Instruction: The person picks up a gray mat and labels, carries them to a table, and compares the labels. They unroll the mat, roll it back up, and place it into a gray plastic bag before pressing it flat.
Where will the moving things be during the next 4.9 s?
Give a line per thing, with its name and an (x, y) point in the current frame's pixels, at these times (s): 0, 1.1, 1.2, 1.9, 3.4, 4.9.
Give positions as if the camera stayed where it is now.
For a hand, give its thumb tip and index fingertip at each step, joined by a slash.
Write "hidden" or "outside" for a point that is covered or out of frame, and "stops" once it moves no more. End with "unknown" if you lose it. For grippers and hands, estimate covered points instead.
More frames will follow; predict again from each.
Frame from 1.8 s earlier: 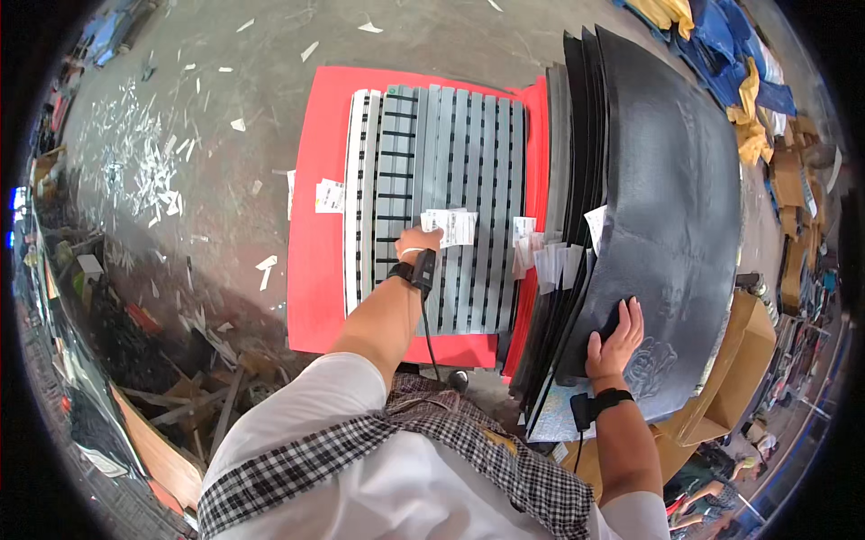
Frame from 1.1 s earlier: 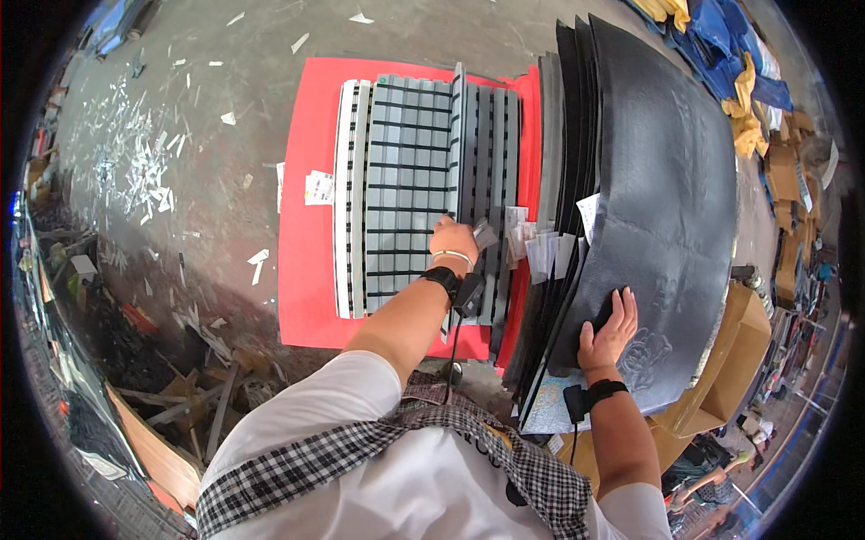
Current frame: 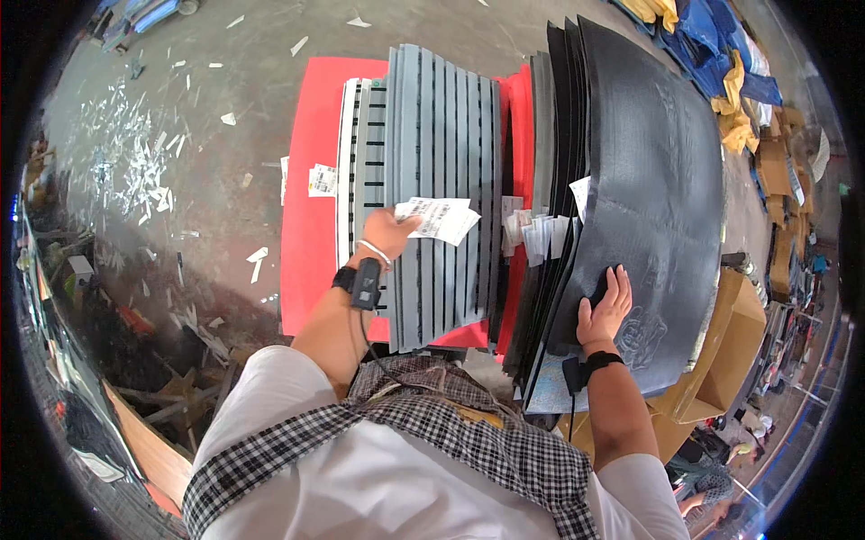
gray slatted mat: (441, 196) (403, 259) (406, 257) (399, 260) (408, 280) (400, 267)
white paper shipping labels: (439, 219) (365, 304) (369, 300) (365, 296) (391, 322) (371, 333)
left hand: (417, 219)/(413, 217) (343, 313)/(338, 308) (343, 311)/(339, 306) (347, 303)/(342, 300) (378, 332)/(373, 331) (354, 338)/(350, 332)
right hand: (586, 298)/(613, 269) (449, 278)/(475, 270) (451, 282)/(471, 272) (459, 295)/(463, 289) (466, 301)/(485, 297) (473, 307)/(460, 312)

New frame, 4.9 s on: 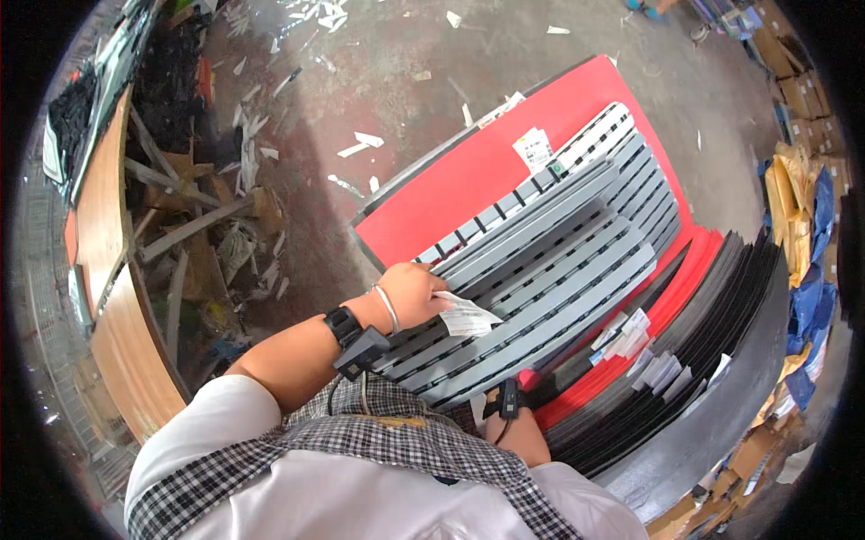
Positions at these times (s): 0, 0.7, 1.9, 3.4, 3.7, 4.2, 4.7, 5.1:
gray slatted mat: (520, 277) (471, 262) (490, 261) (382, 304) (375, 295) (305, 358) (262, 357) (281, 364)
white paper shipping labels: (466, 316) (465, 384) (432, 194) (371, 510) (456, 471) (300, 376) (345, 409) (455, 354)
left hand: (446, 305)/(443, 294) (446, 365)/(456, 359) (423, 205)/(420, 204) (304, 489)/(291, 469) (385, 483)/(366, 470) (308, 403)/(294, 393) (360, 419)/(356, 414) (470, 352)/(471, 347)
right hand: (521, 361)/(507, 354) (485, 342)/(471, 338) (486, 327)/(471, 326) (474, 293)/(464, 310) (435, 269)/(437, 288) (407, 296)/(426, 300) (272, 300)/(266, 291) (305, 351)/(289, 355)

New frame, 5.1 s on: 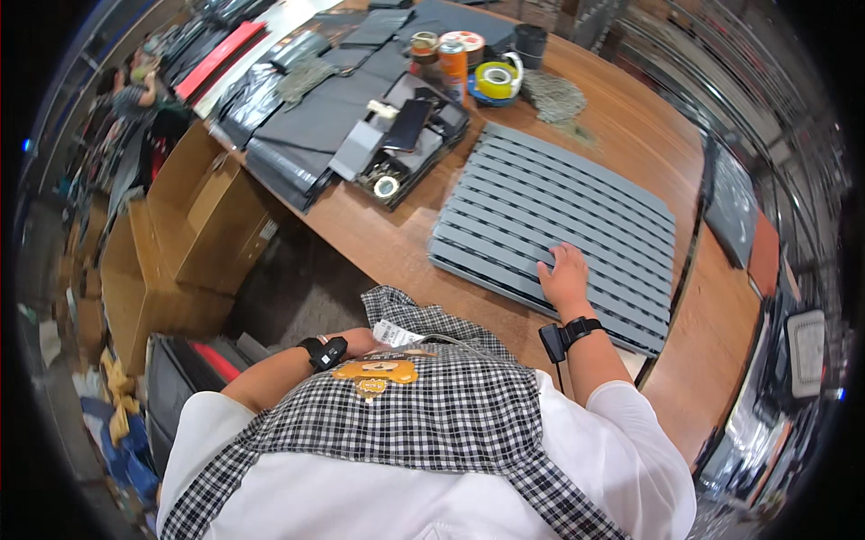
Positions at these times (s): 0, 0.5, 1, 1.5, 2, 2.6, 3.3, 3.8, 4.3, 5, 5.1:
white paper shipping labels: (396, 333) (361, 256) (376, 214) (371, 245) (376, 213) (385, 216) (374, 224) (382, 223) (380, 214) (371, 254) (374, 233)
left hand: (387, 347)/(384, 347) (351, 269)/(356, 274) (369, 222)/(379, 226) (363, 238)/(368, 240) (363, 214)/(377, 218) (370, 225)/(381, 232) (355, 251)/(380, 242) (363, 252)/(376, 238) (360, 241)/(374, 230) (364, 254)/(365, 260) (369, 239)/(367, 246)
right hand: (546, 266)/(558, 253) (430, 343)/(424, 339) (442, 411)/(443, 409) (447, 310)/(445, 315) (395, 235)/(395, 235) (402, 240)/(401, 244) (392, 237)/(393, 234) (403, 230)/(401, 229) (408, 223)/(404, 223) (393, 262)/(393, 272) (400, 271)/(400, 280)

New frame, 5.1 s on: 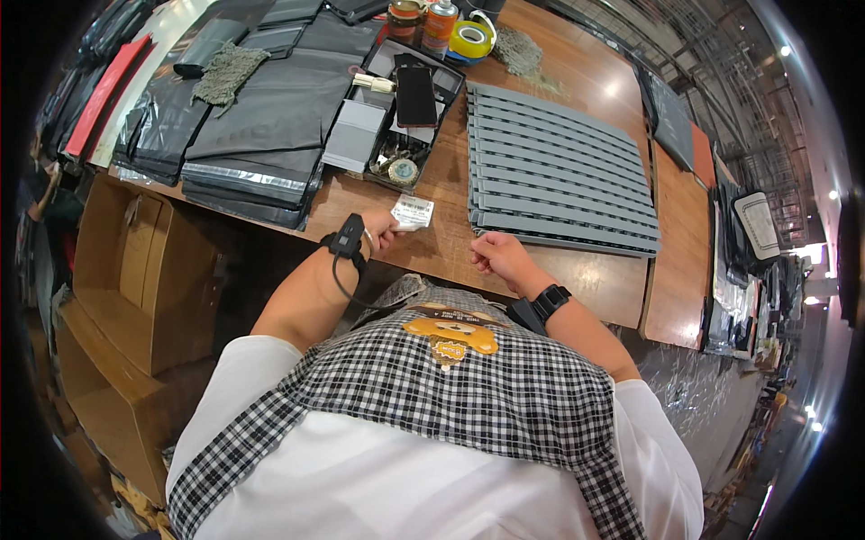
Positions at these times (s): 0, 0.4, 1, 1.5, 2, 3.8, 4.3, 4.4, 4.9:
gray slatted mat: (562, 169) (562, 169) (562, 169) (562, 169) (583, 183) (591, 163) (581, 139) (592, 158) (582, 156)
white paper shipping labels: (412, 213) (434, 232) (395, 203) stops
left hand: (399, 222)/(401, 229) (409, 235)/(405, 236) (376, 205)/(380, 206) (396, 186)/(390, 191) (465, 199)/(466, 195) (474, 157)/(455, 161) (447, 75)/(444, 79) (479, 107)/(469, 105) (477, 116)/(453, 109)
right hand: (473, 243)/(474, 252) (499, 254)/(498, 263) (521, 266)/(519, 275) (556, 273)/(552, 281) (639, 248)/(644, 251) (643, 241)/(638, 236) (661, 188)/(651, 186) (659, 213)/(652, 209) (639, 208)/(638, 216)

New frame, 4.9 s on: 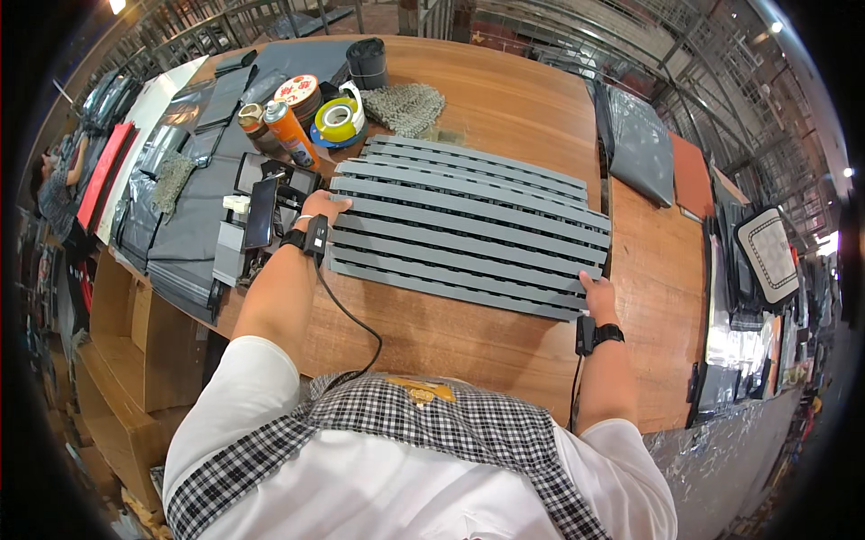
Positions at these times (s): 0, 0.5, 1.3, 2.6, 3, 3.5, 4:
gray slatted mat: (469, 229) (458, 281) (444, 290) (418, 286) (390, 312) (499, 245) (408, 291)
left hand: (348, 204)/(332, 198) (330, 282)/(313, 282) (320, 319)/(318, 325) (325, 318)/(337, 329) (325, 330)/(326, 333) (325, 310)/(291, 254) (333, 335)/(330, 338)
right hand: (580, 272)/(585, 280) (581, 351)/(586, 354) (566, 357)/(580, 365) (475, 389)/(476, 372) (567, 306)/(568, 307) unknown

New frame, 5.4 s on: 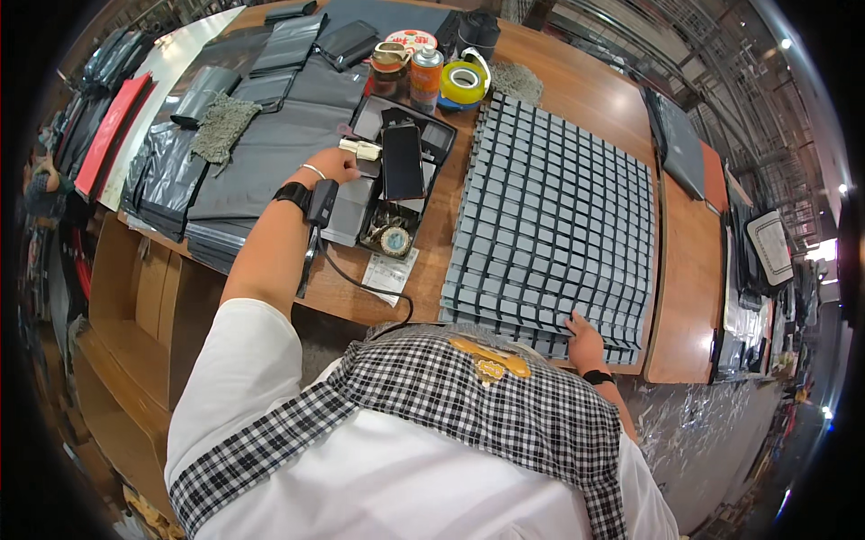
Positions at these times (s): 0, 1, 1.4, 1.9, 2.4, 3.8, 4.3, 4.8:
gray slatted mat: (557, 227) (560, 232) (577, 241) (568, 241) (569, 244) (575, 226) (568, 214) (568, 242)
small black tag: hidden (419, 150) (550, 207) (550, 207) (550, 207) hidden hidden hidden
left hand: (357, 174)/(351, 172) (425, 159)/(422, 156) (496, 292)/(517, 271) (481, 302)/(479, 283) (479, 294)/(486, 276) (530, 213)/(530, 179) (505, 209)/(509, 177) (470, 323)/(478, 291)
right hand: (575, 338)/(567, 321) (574, 330)/(568, 317) (585, 305)/(597, 286) (581, 323)/(592, 313) (579, 311)/(595, 289) (599, 213)/(607, 199) (592, 236)/(600, 210) (580, 347)/(587, 319)

